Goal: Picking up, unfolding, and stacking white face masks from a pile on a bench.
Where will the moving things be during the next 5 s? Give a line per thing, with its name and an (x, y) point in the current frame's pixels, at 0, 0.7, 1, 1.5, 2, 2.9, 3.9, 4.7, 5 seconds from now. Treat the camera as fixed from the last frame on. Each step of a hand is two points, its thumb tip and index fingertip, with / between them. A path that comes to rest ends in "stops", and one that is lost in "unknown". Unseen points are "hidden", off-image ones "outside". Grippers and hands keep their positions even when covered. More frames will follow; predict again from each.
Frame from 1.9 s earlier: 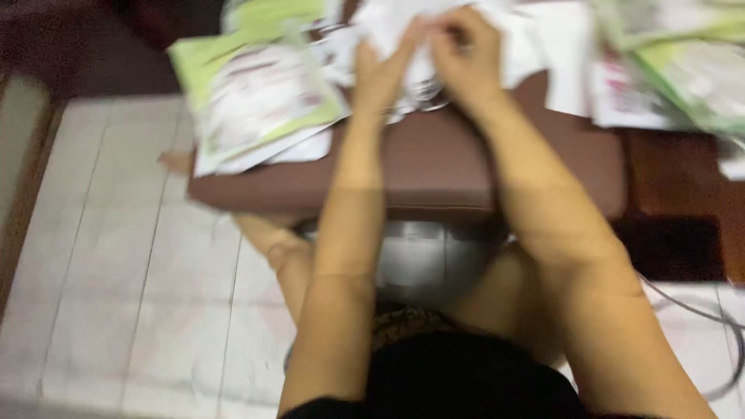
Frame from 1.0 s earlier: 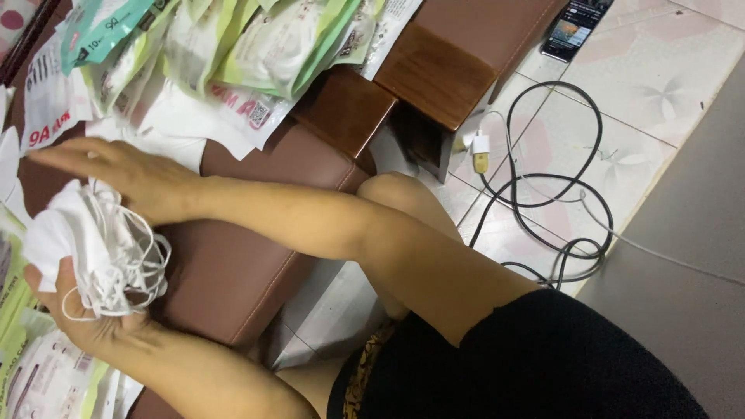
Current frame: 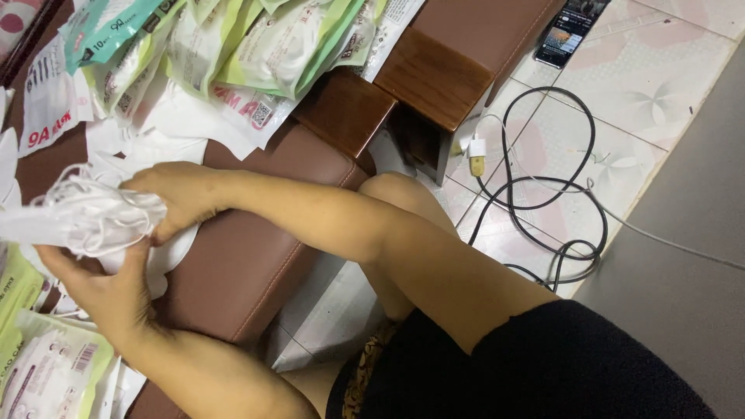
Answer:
stack of white face masks: (84, 216) (86, 244) (85, 236) (84, 233) (66, 238) (90, 247) (163, 242) (139, 281) (160, 274)
left hand: (142, 226)/(40, 217) (138, 227)/(50, 220) (126, 232)/(49, 229) (130, 226)/(51, 224) (123, 220)/(72, 223) (171, 225)/(129, 222) (144, 260)/(158, 232) (98, 297)/(110, 265) (113, 294)/(128, 262)
right hand: (154, 246)/(133, 214) (139, 239)/(127, 232) (139, 249)/(115, 211) (134, 244)/(96, 197) (127, 246)/(92, 204) (166, 233)/(134, 210) (175, 240)/(157, 189) (162, 262)/(133, 221) (180, 242)/(166, 237)

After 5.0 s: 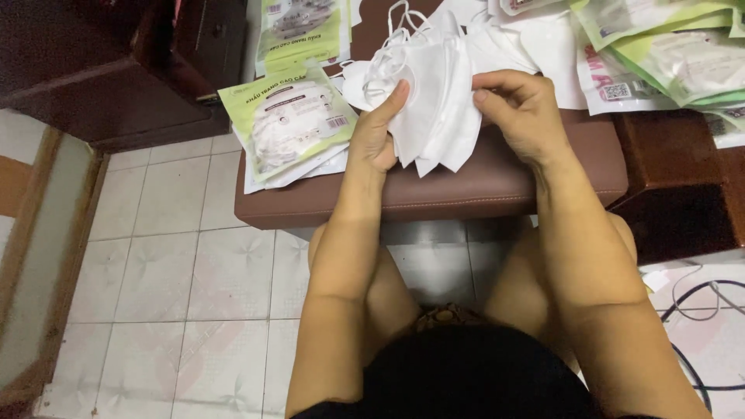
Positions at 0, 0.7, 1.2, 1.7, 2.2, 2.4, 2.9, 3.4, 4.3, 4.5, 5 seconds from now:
right hand: (474, 96)/(471, 84) (475, 105)/(480, 61) (469, 109)/(471, 87) (470, 108)/(466, 100) (466, 106)/(464, 93) (458, 120)/(465, 98) (459, 127)/(462, 86) (458, 126)/(464, 87) (458, 122)/(469, 91) (461, 117)/(477, 73) (481, 95)/(479, 76)

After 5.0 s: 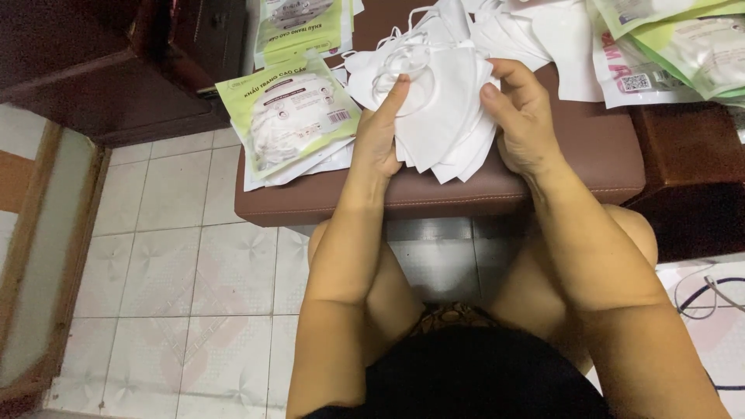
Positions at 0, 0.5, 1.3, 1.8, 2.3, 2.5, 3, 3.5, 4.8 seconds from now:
stack of white face masks: (440, 109) (443, 110) (498, 76) (503, 79) (482, 61) (494, 55) (502, 27) (503, 30) (469, 77)
green and clear mask pouch: (303, 19) (303, 19) (303, 19) outside outside outside (451, 49) (407, 47) (412, 23)
left hand: (405, 79)/(412, 76) (406, 79)/(409, 75) (390, 51)/(393, 42) (328, 44)/(312, 33) (288, 26)/outside outside (466, 77)/(473, 62) (414, 68)/(407, 66) (431, 59)/(435, 43)
right hand: (486, 89)/(483, 69) (492, 89)/(505, 32) (521, 84)/(520, 62) (512, 83)/(546, 59) (503, 73)/(501, 50) (512, 67)/(510, 35) (513, 53)/(529, 19) (521, 49)/(528, 20) (492, 76)/(504, 40)

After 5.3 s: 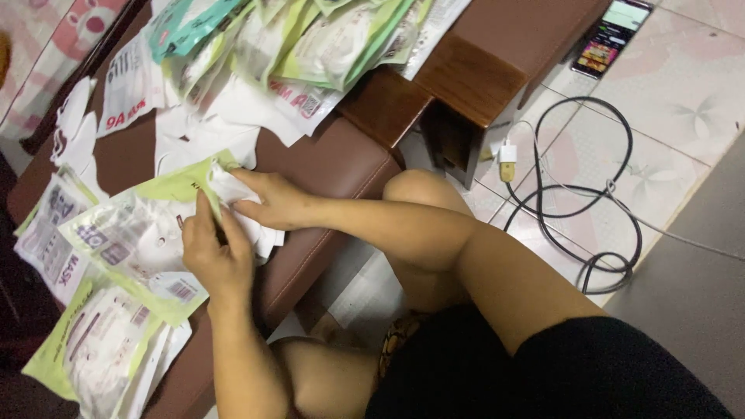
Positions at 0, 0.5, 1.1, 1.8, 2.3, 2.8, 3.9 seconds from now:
stack of white face masks: (221, 221) (190, 211) (195, 233) (243, 202) (249, 207) (235, 204) (248, 223)
green and clear mask pouch: (151, 242) (169, 213) (184, 232) (244, 198) (250, 204) (236, 201) (245, 216)
left hand: (215, 209)/(198, 193) (233, 208)/(222, 192) (238, 217)/(232, 208) (269, 187)/(275, 188) (271, 193)/(279, 196) (250, 195)/(252, 186) (184, 235)/(171, 227)
right hand: (234, 204)/(219, 177) (240, 200)/(229, 192) (252, 229)/(247, 226) unknown

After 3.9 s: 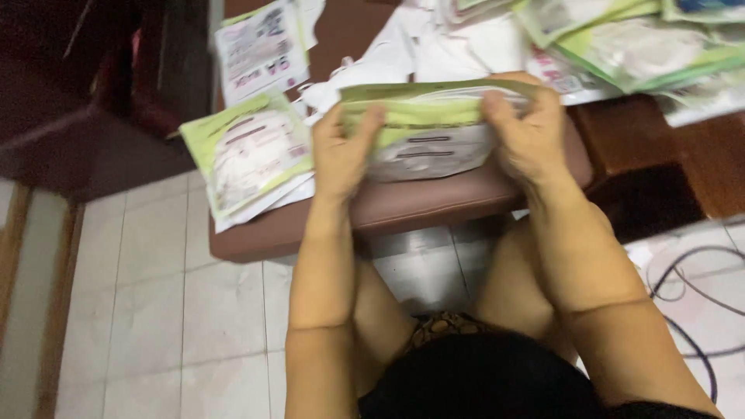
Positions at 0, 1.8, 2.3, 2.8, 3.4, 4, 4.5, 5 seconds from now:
loose bunch of white face masks: (475, 52) (475, 52) (475, 52) (461, 38) (451, 24) (380, 114) stops
left hand: (382, 109)/(373, 95) (298, 82)/(297, 75) (313, 82)/(315, 76) (315, 83)/(318, 77) (307, 82)/(311, 75) (321, 85)/(321, 77) (354, 95)/(359, 93) (363, 99)/(366, 97)
right hand: (483, 98)/(486, 86) outside (363, 80)/(379, 52) (460, 65)/(475, 7) (468, 7)/(472, 5) (442, 85)/(455, 38) (449, 83)/(456, 62) (458, 78)/(465, 54)

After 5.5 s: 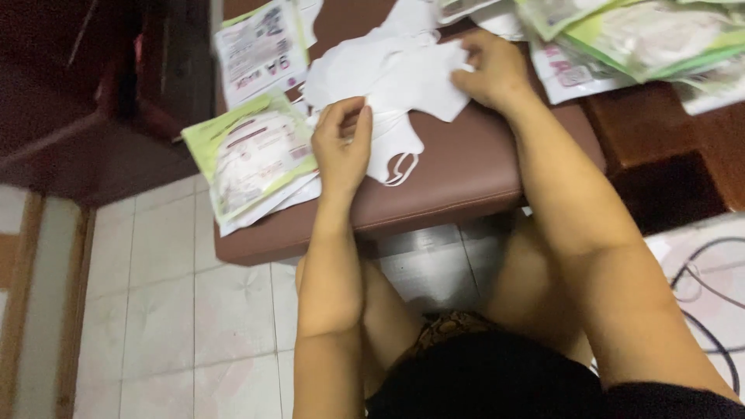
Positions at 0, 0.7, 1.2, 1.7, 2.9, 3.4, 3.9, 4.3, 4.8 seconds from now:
white folded face mask: (425, 79) (322, 83) (334, 89) (336, 92) (359, 114) (364, 97) (373, 105) (338, 87) (372, 120)
white folded face mask: hidden (357, 69) (358, 63) (378, 56) (394, 26) (362, 31) (361, 47) (387, 86) (380, 108)
left hand: (364, 110)/(365, 105) (291, 92)/(284, 85) (306, 89)/(299, 83) (306, 88)/(298, 81) (314, 101)/(313, 91) (314, 96)/(320, 94) (324, 98)/(326, 85) (297, 107)/(293, 87) (344, 99)/(344, 133)
right hand: (457, 74)/(461, 45) (353, 78)/(358, 41) (370, 87)/(364, 72) (368, 67)/(385, 77) (413, 27)/(408, 9) (408, 47)/(390, 51) (386, 89)/(382, 75) (385, 60)/(380, 34) (382, 73)/(371, 60)

